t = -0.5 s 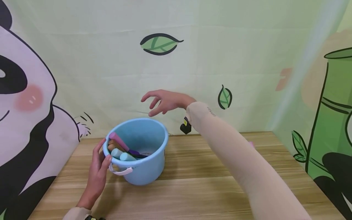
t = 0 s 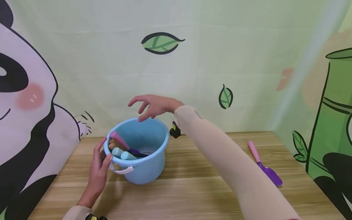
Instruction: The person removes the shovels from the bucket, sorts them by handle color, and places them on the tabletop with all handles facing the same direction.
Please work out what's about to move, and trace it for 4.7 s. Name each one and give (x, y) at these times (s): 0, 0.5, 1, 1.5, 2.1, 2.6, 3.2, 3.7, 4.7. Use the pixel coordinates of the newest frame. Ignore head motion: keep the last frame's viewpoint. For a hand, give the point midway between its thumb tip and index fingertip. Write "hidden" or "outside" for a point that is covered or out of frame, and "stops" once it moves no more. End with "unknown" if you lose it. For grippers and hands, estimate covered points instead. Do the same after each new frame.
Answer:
purple square shovel with pink handle: (128, 148) (128, 148) (128, 148) (128, 149) (127, 149) (127, 148) (128, 147) (127, 143) (133, 134)
right hand: (135, 113) (125, 126) (117, 132) (116, 135) (116, 136) (115, 135) (118, 132) (121, 126) (129, 114)

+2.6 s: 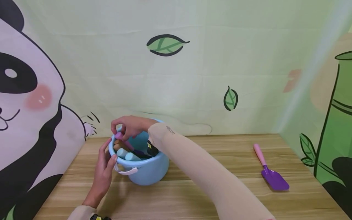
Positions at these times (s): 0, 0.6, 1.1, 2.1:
purple square shovel with pink handle: (132, 149) (132, 148) (132, 144) (137, 135)
right hand: (120, 136) (122, 133) (126, 127) (134, 116)

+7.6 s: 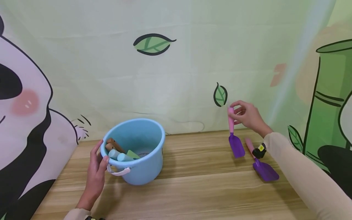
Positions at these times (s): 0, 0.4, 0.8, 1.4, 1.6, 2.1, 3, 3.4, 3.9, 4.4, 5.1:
purple square shovel with pink handle: (232, 133) (234, 138) (235, 144) (239, 152) (240, 155) (241, 156) stops
right hand: (223, 112) (224, 117) (225, 122) (227, 129) (228, 132) (229, 133) (227, 136) stops

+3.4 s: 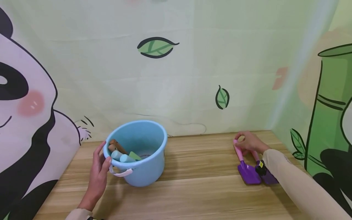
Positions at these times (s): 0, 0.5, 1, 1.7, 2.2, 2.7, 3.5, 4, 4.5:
right hand: (228, 140) (229, 141) (228, 141) (230, 140) (231, 138) (230, 136) (225, 132) (220, 130) (214, 125)

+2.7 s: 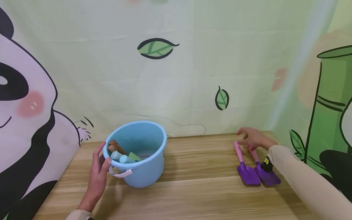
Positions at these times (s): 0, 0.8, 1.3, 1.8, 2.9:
right hand: (230, 137) (225, 133) (220, 130) (214, 126) (201, 115)

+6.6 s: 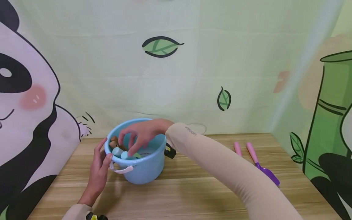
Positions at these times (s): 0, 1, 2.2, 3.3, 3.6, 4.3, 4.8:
light blue shovel: (129, 156) (127, 157) (131, 155) (139, 152) (141, 150) (141, 142) (139, 130)
right hand: (127, 148) (124, 153) (129, 151) (138, 139) (139, 133) (139, 120) (137, 105)

